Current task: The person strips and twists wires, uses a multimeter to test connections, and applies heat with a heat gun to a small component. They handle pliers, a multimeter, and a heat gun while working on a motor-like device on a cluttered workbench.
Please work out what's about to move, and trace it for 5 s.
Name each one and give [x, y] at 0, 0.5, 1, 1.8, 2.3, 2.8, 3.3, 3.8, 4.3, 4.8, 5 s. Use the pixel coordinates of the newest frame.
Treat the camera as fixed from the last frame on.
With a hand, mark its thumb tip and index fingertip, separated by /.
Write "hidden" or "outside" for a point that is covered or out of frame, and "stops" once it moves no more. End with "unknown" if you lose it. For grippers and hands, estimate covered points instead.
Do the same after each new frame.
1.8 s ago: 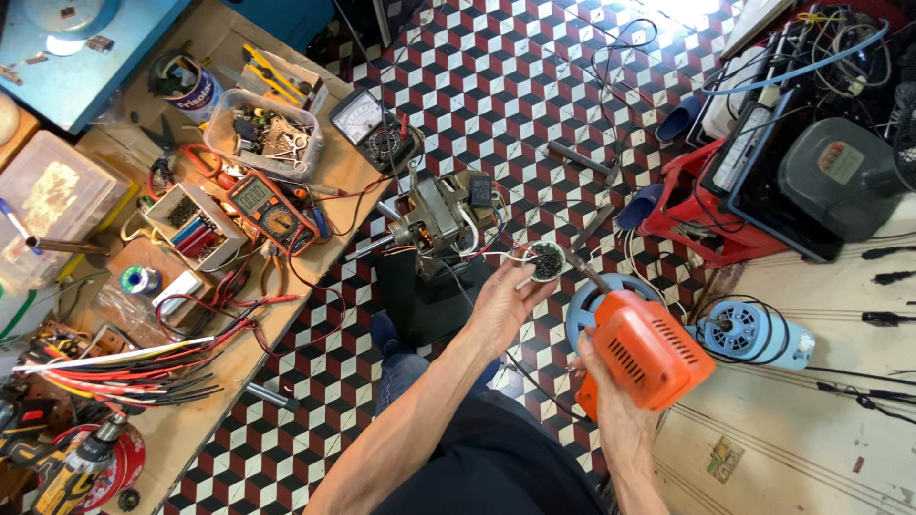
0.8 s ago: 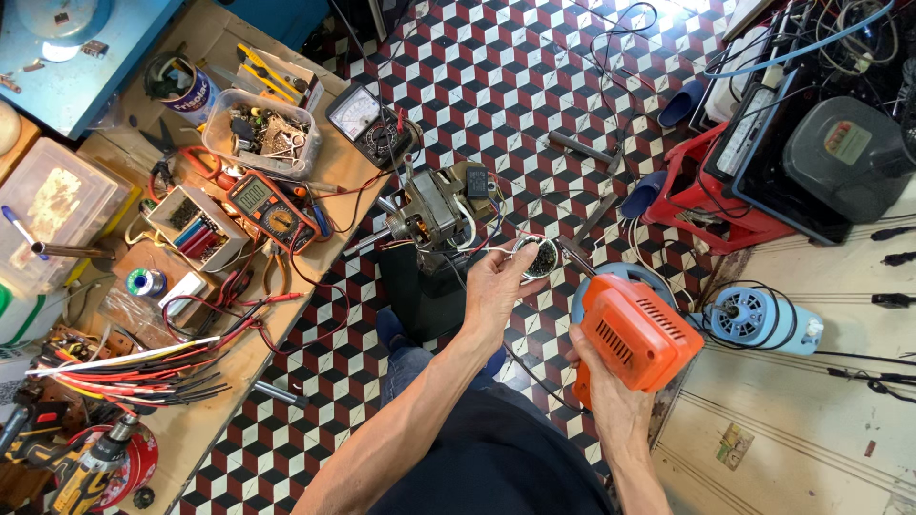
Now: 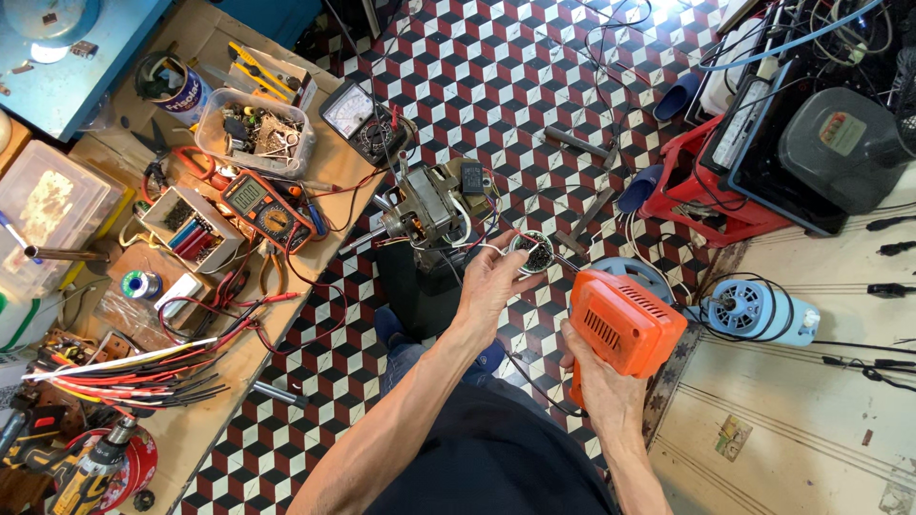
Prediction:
orange soldering gun: [623, 323] [631, 325] [628, 324] [620, 322] [604, 329] [611, 329] [615, 330] [615, 330] [615, 329] [630, 332] [627, 329]
right hand: [567, 329]/[573, 328] [570, 327]/[576, 326] [569, 326]/[574, 325] [562, 326]/[565, 329] [556, 331]/[587, 296] [557, 333]/[566, 329] [558, 333]/[565, 329] [559, 334]/[565, 330] [559, 331]/[566, 328] stops

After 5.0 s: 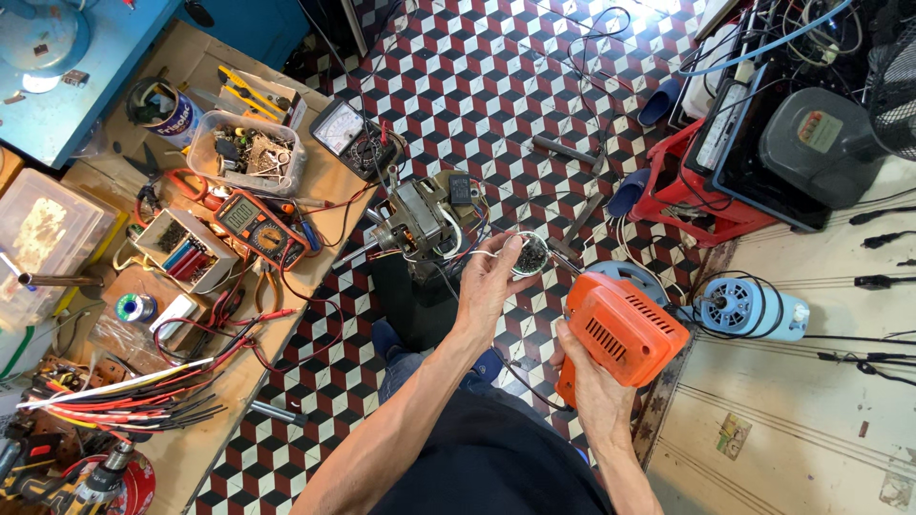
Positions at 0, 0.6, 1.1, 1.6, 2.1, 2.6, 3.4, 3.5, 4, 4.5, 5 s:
orange soldering gun: [621, 329] [619, 326] [620, 326] [618, 323] [641, 340] [550, 366] [258, 281] [249, 243] [245, 169] [265, 154] [265, 154]
small round flux tin: [528, 255] [527, 255] [530, 255] [529, 257] [528, 262] [392, 340] [223, 173] [236, 169] [225, 160] stops
left hand: [514, 242]/[517, 236] [514, 242]/[518, 236] [513, 242]/[517, 235] [515, 245]/[517, 239] [512, 251]/[518, 246] [366, 327]/[391, 320] [215, 171]/[217, 165] [229, 162]/[231, 159] [164, 209]/[178, 201] [301, 373]/[318, 381] [508, 471]/[531, 464]
right hand: [561, 328]/[568, 326] [560, 326]/[564, 327] [559, 326]/[565, 327] [558, 325]/[565, 321] [584, 335]/[601, 323] [485, 366]/[497, 335] [262, 299]/[284, 266] [255, 262]/[278, 227] [273, 191]/[268, 148] [252, 287]/[245, 256] [327, 333]/[324, 323]

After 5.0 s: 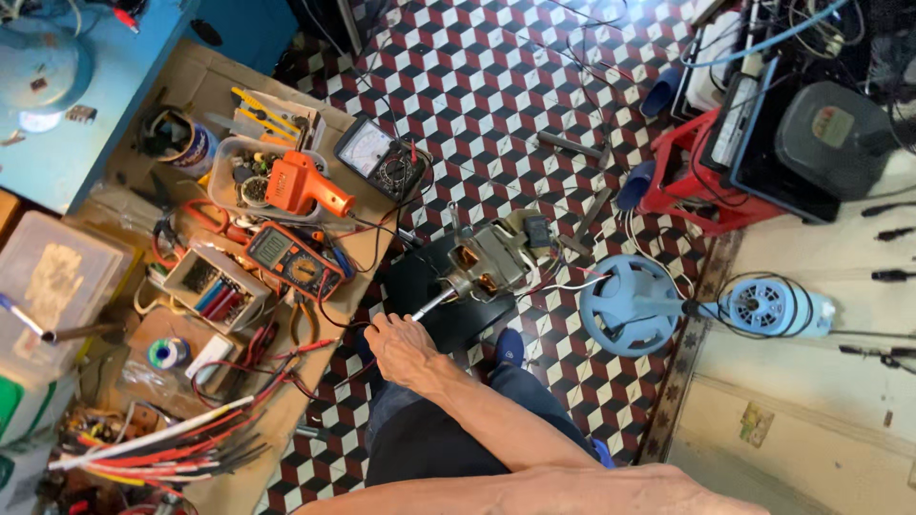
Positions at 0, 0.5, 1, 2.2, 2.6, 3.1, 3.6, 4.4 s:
red and white motor lead wires: [561, 285] [561, 285] [561, 285] [587, 259] [598, 260] [607, 267] [604, 267] [590, 270]
left hand: [656, 499]/[669, 485] [847, 484]/[872, 451] [528, 320]/[520, 292] [575, 261]/[571, 242] [583, 255]/[571, 238] [616, 277]/[592, 254] [614, 277]/[595, 262] [580, 240]/[574, 239]
right hand: [383, 352]/[378, 342] [440, 383]/[428, 368] [629, 282]/[613, 282] [589, 258]/[579, 252] [606, 267]/[588, 268] [604, 280]/[588, 284] [596, 288]/[585, 295] [589, 294]/[578, 294]

